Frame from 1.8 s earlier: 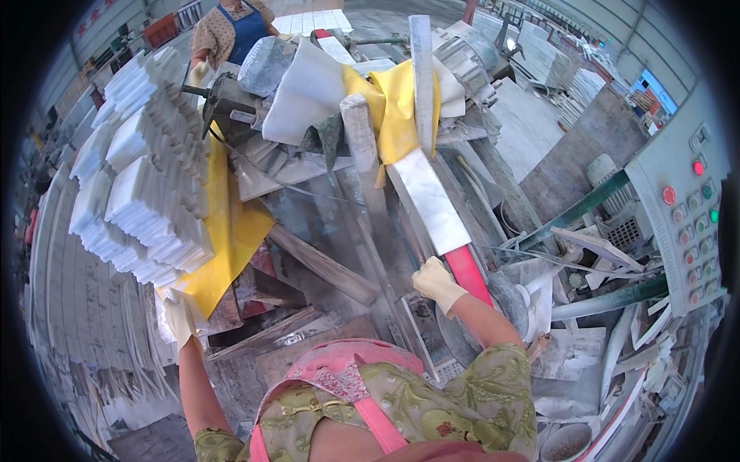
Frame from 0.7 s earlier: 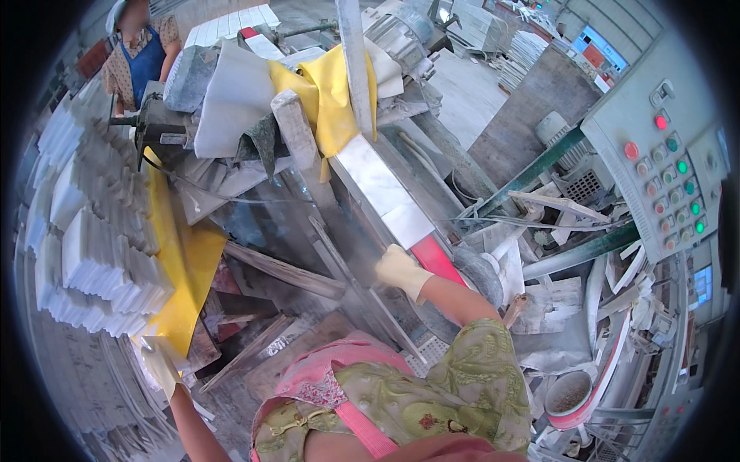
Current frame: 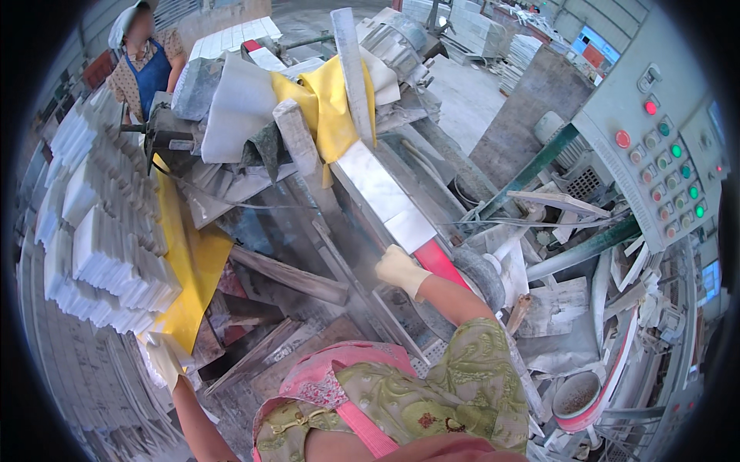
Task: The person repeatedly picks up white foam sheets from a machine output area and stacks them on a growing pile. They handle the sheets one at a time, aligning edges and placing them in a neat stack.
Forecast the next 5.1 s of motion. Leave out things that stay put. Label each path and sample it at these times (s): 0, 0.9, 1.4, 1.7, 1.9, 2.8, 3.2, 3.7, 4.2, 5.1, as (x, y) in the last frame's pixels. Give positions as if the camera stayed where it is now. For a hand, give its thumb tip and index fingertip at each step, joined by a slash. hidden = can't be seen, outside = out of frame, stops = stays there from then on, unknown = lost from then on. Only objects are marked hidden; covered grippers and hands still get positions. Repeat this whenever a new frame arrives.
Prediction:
white square tile: (410, 230) (410, 230) (410, 230) (410, 230) (410, 230) (424, 252) (417, 241) (401, 224) (231, 301) hidden
right hand: (388, 272)/(391, 275) (387, 276)/(392, 278) (391, 277)/(391, 275) (388, 276)/(390, 275) (387, 276)/(389, 275) (420, 258)/(417, 230) (412, 243)/(408, 220) (402, 231)/(395, 204) (268, 265)/(275, 267) (200, 343)/(195, 330)

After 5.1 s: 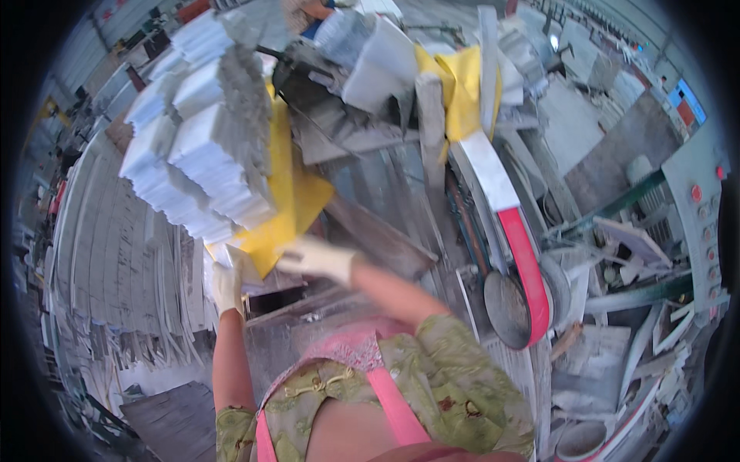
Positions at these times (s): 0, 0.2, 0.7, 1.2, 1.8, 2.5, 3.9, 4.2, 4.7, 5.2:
white square tile: (502, 196) (502, 196) (502, 196) (511, 223) (520, 258) (518, 240) hidden hidden hidden hidden
white square tile: hidden (477, 145) (472, 145) (478, 151) (497, 193) (497, 193) (497, 193) (497, 193) (499, 193) (262, 243)
left hand: (238, 259)/(221, 262) (232, 263)/(220, 264) (220, 274)/(204, 275) (222, 274)/(206, 275) (227, 260)/(216, 262) (228, 257)/(217, 263) (243, 250)/(226, 255) (238, 254)/(223, 255) (238, 255)/(218, 250) (246, 250)/(219, 249)
right hand: (283, 266)/(279, 254) (413, 187)/(411, 184) (457, 148)/(480, 143) (465, 164)/(486, 155) (512, 250)/(519, 221) (513, 250)/(518, 223) (247, 291)/(243, 264) (447, 201)/(440, 187) (502, 205)/(505, 198) (267, 246)/(270, 249)

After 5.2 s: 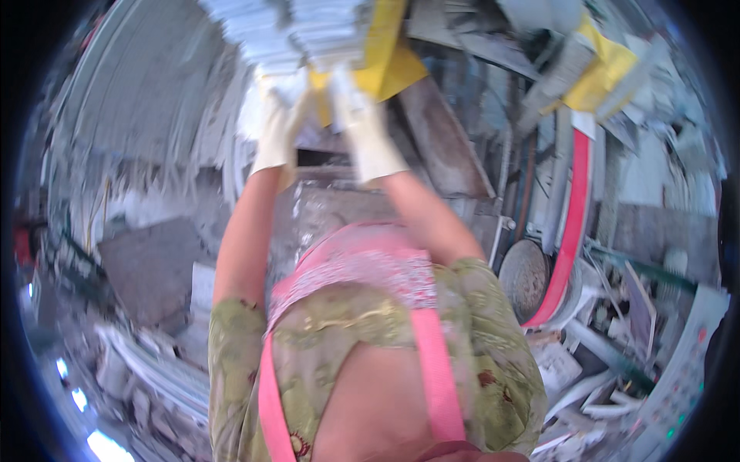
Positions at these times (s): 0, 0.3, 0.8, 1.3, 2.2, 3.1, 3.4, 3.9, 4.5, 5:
white square tile: (584, 122) (584, 122) (582, 121) (574, 151) (570, 152) hidden hidden hidden hidden hidden
white square tile: hidden hidden hidden hidden hidden (594, 119) (586, 118) (582, 120) (578, 171) (590, 153)
left hand: (311, 93)/(274, 82) (310, 94)/(277, 81) (283, 101)/(243, 94) (279, 99)/(240, 92) (321, 90)/(269, 86) (294, 101)/(252, 88) (287, 106)/(242, 96) (287, 104)/(241, 95) (295, 99)/(249, 89) (321, 98)/(265, 87)
right hand: (340, 98)/(337, 103) (303, 125)/(309, 101) (566, 108)/(582, 122) (560, 151)/(582, 149) (578, 153)/(569, 146) (487, 95)/(482, 93) (566, 109)/(587, 121) (563, 122)/(586, 130) (567, 190)/(580, 173) (577, 157)/(575, 157)

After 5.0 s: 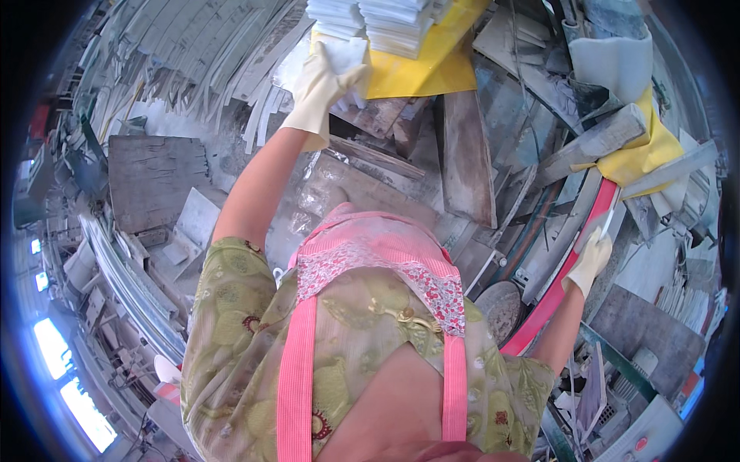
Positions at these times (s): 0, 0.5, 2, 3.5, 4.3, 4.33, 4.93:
small stack of white tiles: (343, 62) (346, 66) (332, 73) (311, 77) (310, 96) (306, 97) (238, 68)
white square tile: (605, 225) (369, 70) hidden hidden hidden hidden hidden
left hand: (365, 72)/(316, 44) (370, 70)/(323, 47) (301, 69)/(285, 70) (329, 81)/(310, 69) (210, 183)/(213, 189) (207, 177)/(209, 182) (199, 116)/(199, 118)
right hand: (590, 224)/(589, 223) (384, 74)/(381, 78) (371, 31)/(347, 41) (365, 88)/(311, 60) (351, 128)/(349, 58) (345, 130)/(346, 58) (255, 98)/(274, 40)

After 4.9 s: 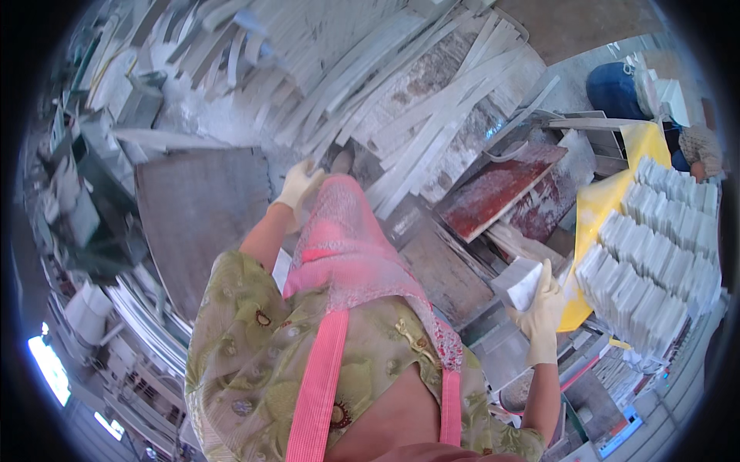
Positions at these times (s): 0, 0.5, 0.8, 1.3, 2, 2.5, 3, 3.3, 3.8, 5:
small stack of white tiles: (519, 283) (422, 47) (405, 6) (407, 4) (410, 4) (410, 12) (407, 6) stops
left hand: (322, 173)/(309, 163) (289, 152)/(285, 155) (279, 168)/(274, 176) (293, 148)/(288, 158) (299, 143)/(298, 152) (290, 158)/(288, 168) (298, 138)/(295, 147) (314, 128)/(312, 132) (389, 130)/(388, 117) (461, 107)/(469, 101)
right hand: (511, 309)/(551, 259) (423, 70)/(436, 37) (410, 21)/(418, 4) (411, 17)/outside (410, 14)/outside (424, 13)/(438, 14) (444, 45)/(445, 46) (434, 163)/(428, 168) (419, 169)/(428, 172) (476, 169)/(478, 170)

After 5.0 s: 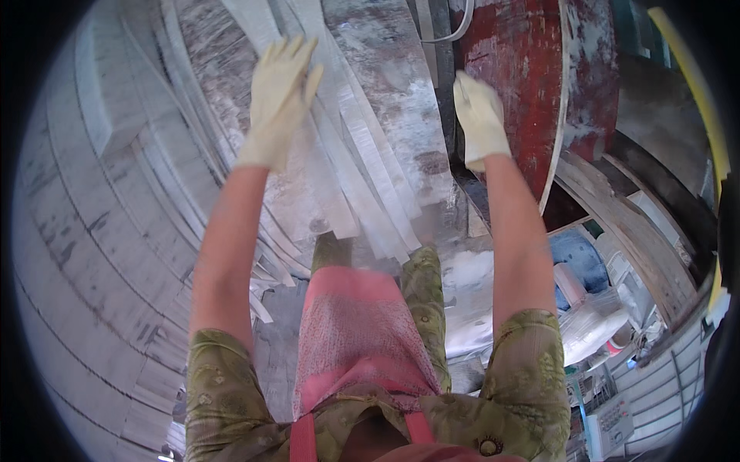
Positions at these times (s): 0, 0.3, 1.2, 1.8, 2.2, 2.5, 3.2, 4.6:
bunch of long white strips: hidden hidden (473, 54) outside (367, 114) (334, 117) (347, 152) (260, 304)
left hand: (323, 70)/(319, 46) (347, 54)/(347, 25) (347, 58)/(349, 27) (350, 49)/(342, 28) (361, 131)/(365, 121) (336, 149)/(327, 141) (329, 157)/(329, 147) (232, 288)/(190, 233)
right hand: (456, 89)/(460, 82) (445, 63)/(436, 18) (430, 70)/(438, 65) (431, 42)/(422, 30) (370, 202)/(372, 193) (352, 190)/(373, 154) (351, 166)/(367, 146) (285, 331)/(246, 285)

